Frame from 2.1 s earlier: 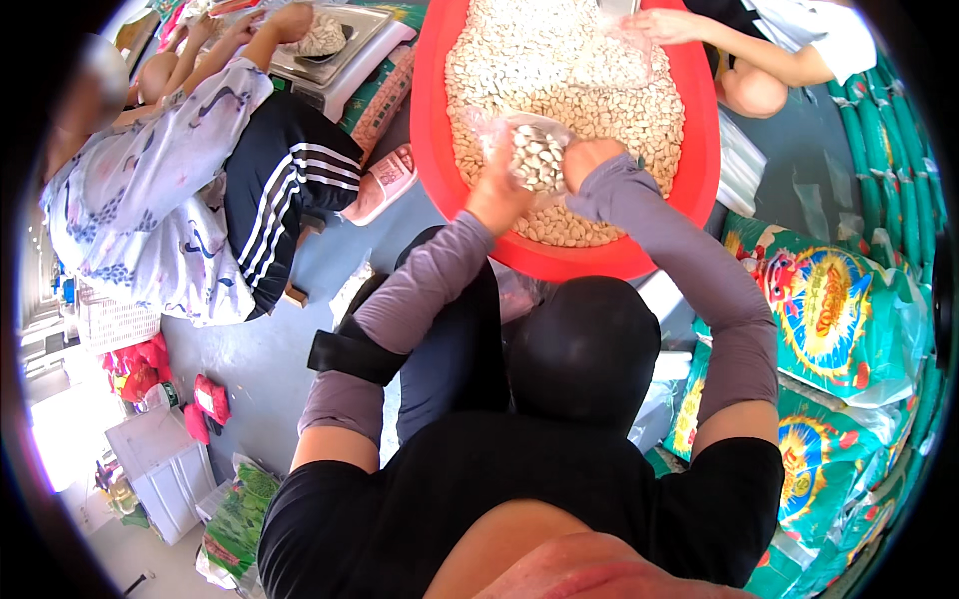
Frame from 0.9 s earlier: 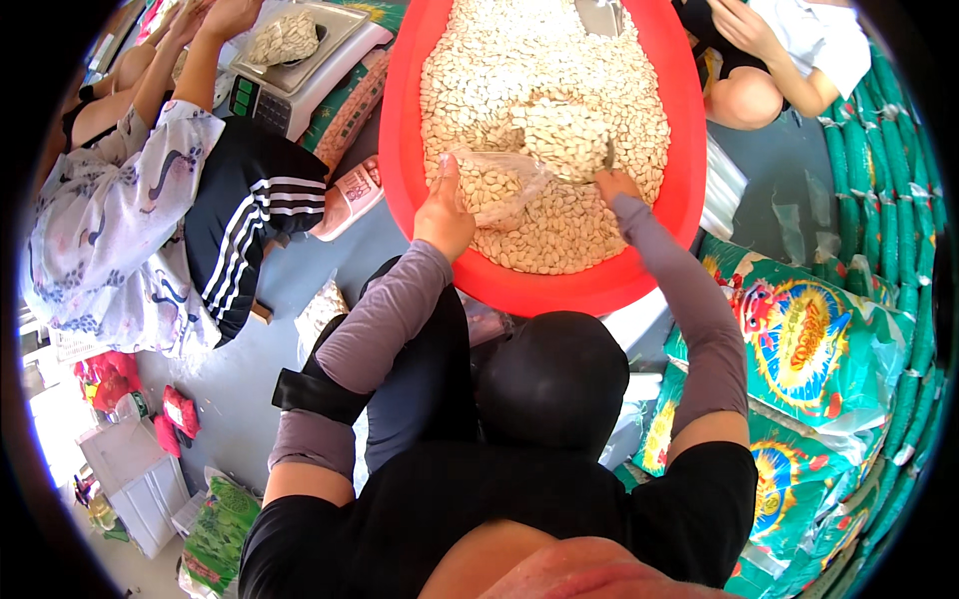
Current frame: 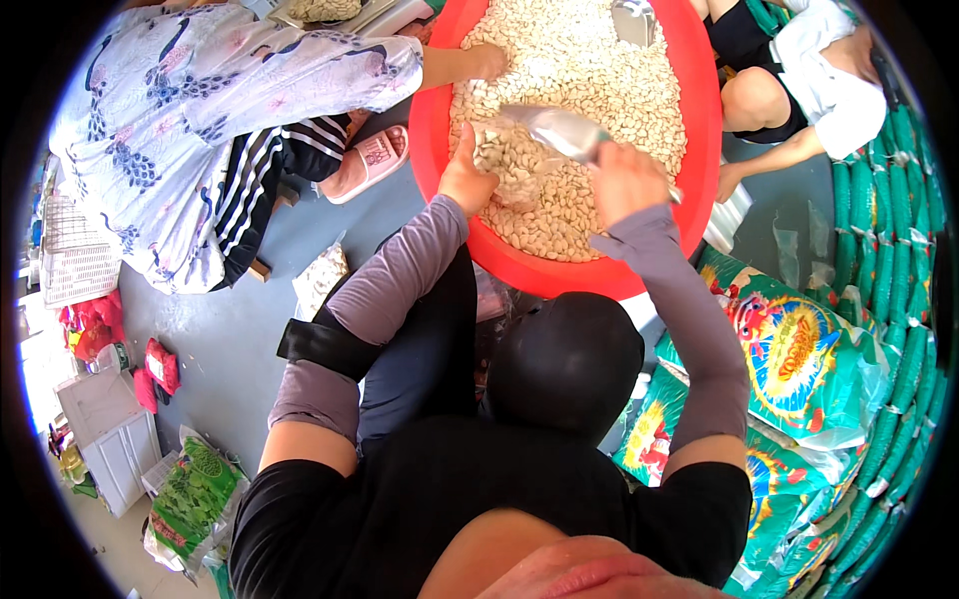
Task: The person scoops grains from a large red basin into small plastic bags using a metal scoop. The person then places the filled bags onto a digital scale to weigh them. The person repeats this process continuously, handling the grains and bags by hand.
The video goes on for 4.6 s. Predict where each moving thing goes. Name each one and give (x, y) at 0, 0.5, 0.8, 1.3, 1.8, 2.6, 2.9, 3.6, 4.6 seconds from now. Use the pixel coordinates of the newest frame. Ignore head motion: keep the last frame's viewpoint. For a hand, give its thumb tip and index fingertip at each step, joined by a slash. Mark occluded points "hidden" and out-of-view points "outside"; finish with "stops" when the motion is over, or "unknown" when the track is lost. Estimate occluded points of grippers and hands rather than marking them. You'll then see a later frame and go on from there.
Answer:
metal scoop: (560, 132) (576, 176) stops
clear plastic bag: (509, 165) (480, 170) (359, 185) (335, 210) (350, 222) stops
clear plastic bag: hidden hidden hidden hidden (633, 309) (593, 435) (590, 390) (660, 271) (516, 220)
left hand: (491, 174)/(463, 128) (441, 176)/(407, 105) (294, 179)/(261, 117) (304, 231)/(297, 221) (287, 242)/(268, 227) (615, 363)/(622, 354) (590, 288)/(578, 264) (576, 297)/(575, 244) (464, 179)/(457, 173)
right hand: (598, 167)/(613, 161) (653, 244)/(669, 225) (666, 308)/(670, 305) (611, 325)/(612, 329) (611, 320)/(614, 320) (676, 401)/(659, 401) (660, 382)/(652, 372) (760, 276)/(743, 258) (603, 181)/(611, 184)

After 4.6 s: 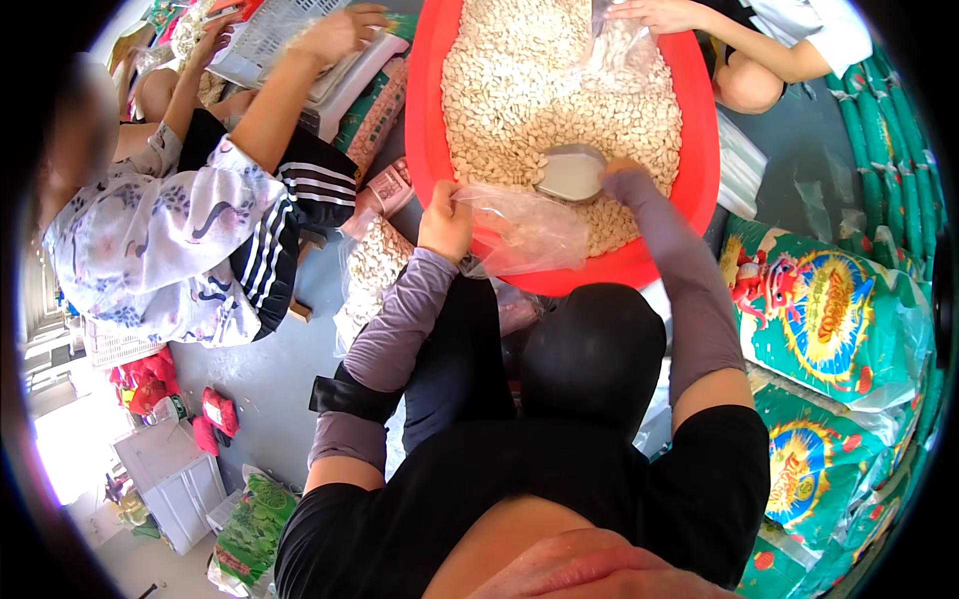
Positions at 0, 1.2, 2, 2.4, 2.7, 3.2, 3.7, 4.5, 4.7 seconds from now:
metal scoop: (572, 172) (574, 126) (556, 162) (617, 154) (587, 171) (570, 129) (592, 172) (624, 146) (616, 151)
clear plastic bag: (520, 229) (547, 207) (549, 188) (514, 181) (536, 190) (537, 198) (527, 194) (537, 179) (510, 171)
left hand: (462, 201)/(455, 197) (502, 170)/(493, 173) (547, 163)/(546, 164) (479, 164)/(486, 180) (509, 184)/(505, 200) (511, 179)/(507, 195) (502, 167)/(506, 175) (486, 159)/(492, 168) (434, 157)/(452, 158)
right hand: (604, 169)/(614, 171) (626, 139)/(635, 147) (573, 181)/(587, 180) (656, 170)/(664, 167) (601, 177)/(607, 182) (609, 145)/(614, 158) (637, 170)/(648, 177) (591, 161)/(609, 144) (566, 141)/(568, 133)

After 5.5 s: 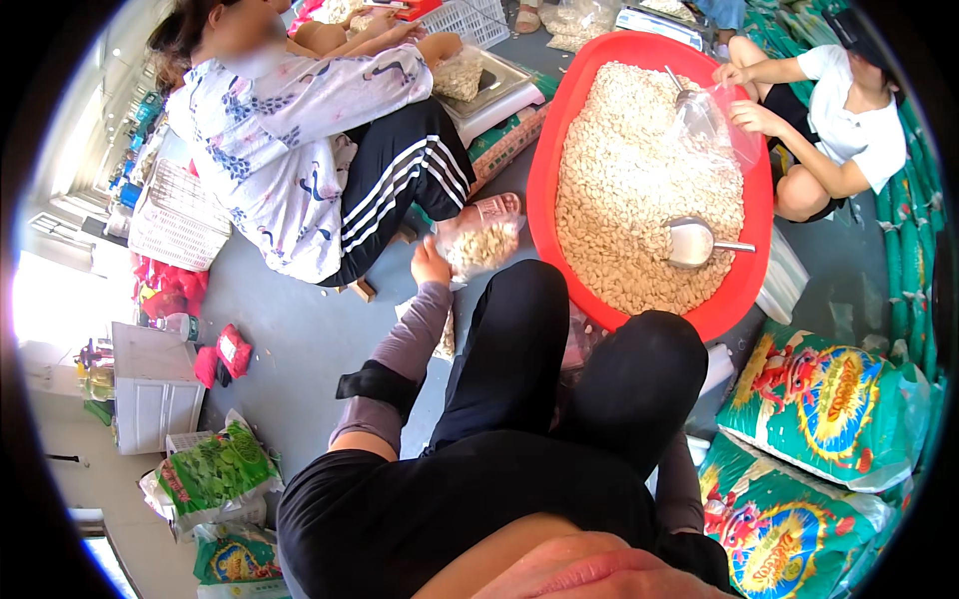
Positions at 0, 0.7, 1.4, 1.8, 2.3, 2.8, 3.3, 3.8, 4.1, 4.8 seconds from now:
metal scoop: (691, 243) (691, 243) (691, 243) (691, 243) (691, 243) (691, 243) (694, 246) (643, 243) (643, 214) (643, 264)
clear plastic bag: (479, 243) (473, 267) stops
clear plastic bag: hidden (698, 377) (719, 390) (669, 381) (663, 410) (646, 217) (605, 261) (608, 257) (608, 260) (620, 265)
left hand: (427, 242)/(433, 242) (454, 246)/(454, 235) (680, 379)/(683, 348) (662, 318)/(672, 309) (685, 356)/(689, 355) (601, 191)/(606, 186) (571, 235)/(578, 226) (569, 253)/(589, 225) (574, 255)/(588, 224) (621, 269)/(635, 225)
right hand: (672, 387)/(669, 392) (711, 380)/(711, 385) (731, 402)/(737, 399) (736, 387)/(707, 398) (690, 395)/(696, 412) (694, 263)/(696, 257) (711, 248)/(718, 250) (655, 250)/(659, 261) (668, 241)/(673, 252) (666, 278)/(673, 282)

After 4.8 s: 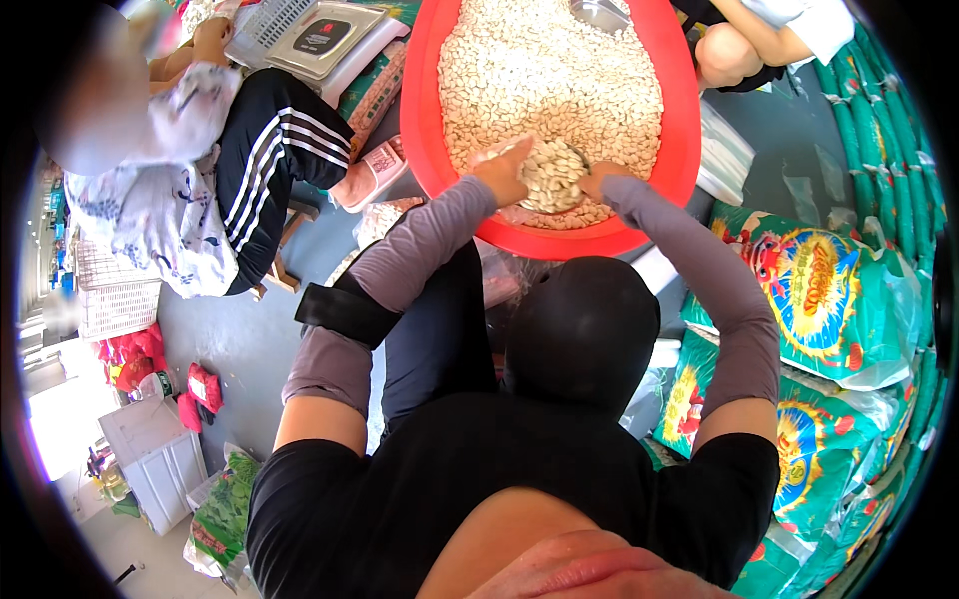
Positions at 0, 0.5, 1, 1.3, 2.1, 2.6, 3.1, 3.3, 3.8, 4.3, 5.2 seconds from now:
metal scoop: (551, 172) (577, 127) (564, 156) (571, 142) (529, 167) (592, 140) (578, 157) stops
clear plastic bag: (521, 183) (517, 165) (524, 178) (520, 173) (512, 181) (504, 154) (381, 119) (371, 166) (356, 225) (367, 223) (367, 223)
clear plastic bag: hidden hidden hidden hidden hidden hidden hidden hidden (648, 279) (637, 309) (551, 254)
left hand: (523, 187)/(528, 134) (482, 192)/(473, 149) (488, 191)/(484, 144) (486, 190)/(479, 144) (492, 187)/(477, 140) (475, 168)/(465, 135) (312, 133)/(305, 82) (309, 163)/(308, 137) (332, 240)/(318, 234) (606, 363)/(627, 255) (468, 225)/(470, 207)
right hand: (580, 182)/(591, 185) (631, 136)/(637, 133) (565, 163)/(570, 172) (581, 155)/(590, 168) (564, 154)/(580, 171) (602, 159)/(620, 147) (688, 249)/(690, 250) (642, 282)/(646, 289) (635, 288)/(645, 292) (672, 257)/(653, 259) (658, 232)/(671, 246)

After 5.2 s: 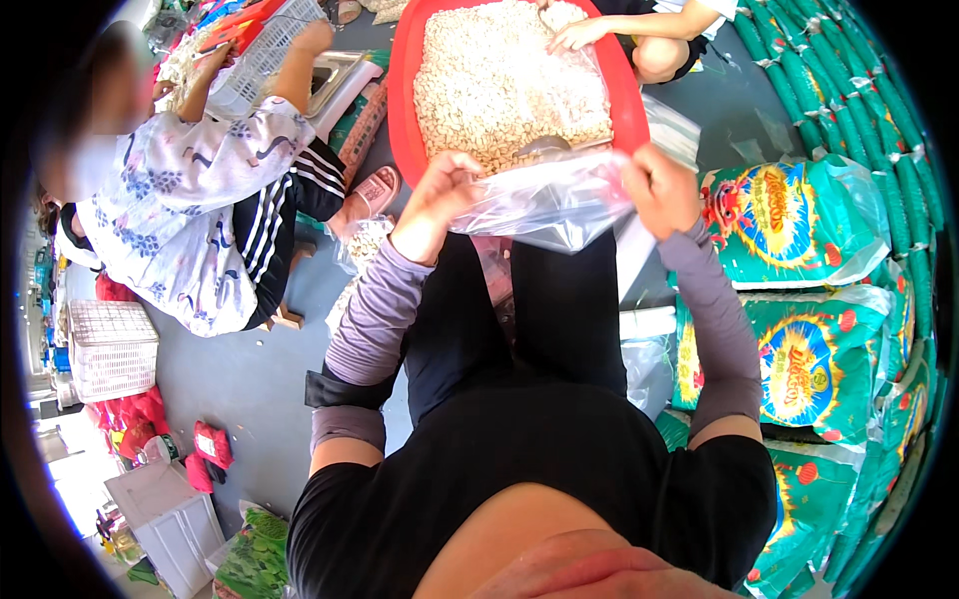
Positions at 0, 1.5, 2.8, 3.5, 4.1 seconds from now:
metal scoop: (545, 151) (537, 146) (510, 154) (564, 160) (509, 139)
clear plastic bag: (547, 199) (502, 174) (471, 155) (493, 161) (506, 163)
left hand: (477, 188)/(477, 174) (469, 166)/(458, 178) (495, 155)/(496, 154) (467, 154)/(479, 163) (479, 156)/(487, 166)
right hand: (624, 165)/(638, 176) (541, 150)/(549, 164) (534, 154)/(544, 158) (582, 160)/(588, 163) (546, 147)/(554, 158)

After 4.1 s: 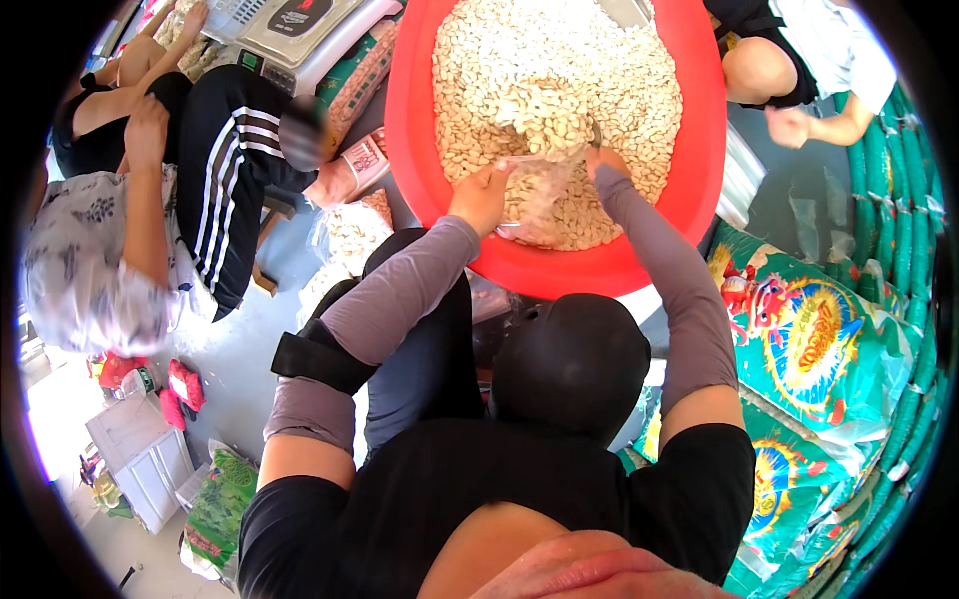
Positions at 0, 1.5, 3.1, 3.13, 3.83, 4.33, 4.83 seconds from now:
metal scoop: (548, 120) (590, 179) (595, 165) stops
clear plastic bag: (535, 195) (529, 192) (331, 204) (338, 208) (351, 228) stops
clear plastic bag: hidden hidden hidden hidden (580, 448) (512, 462) (530, 175)
left hand: (502, 164)/(510, 172) (504, 156)/(513, 158) (274, 237)/(284, 219) (286, 242)/(295, 229) (513, 495)/(536, 464) (444, 435)/(442, 433) (410, 169)/(439, 156)
right hand: (590, 146)/(596, 159) (640, 183)/(646, 192) (610, 303)/(618, 306) (611, 302)/(620, 305) (661, 477)/(648, 452) (664, 499)/(628, 478) (593, 157)/(605, 152)

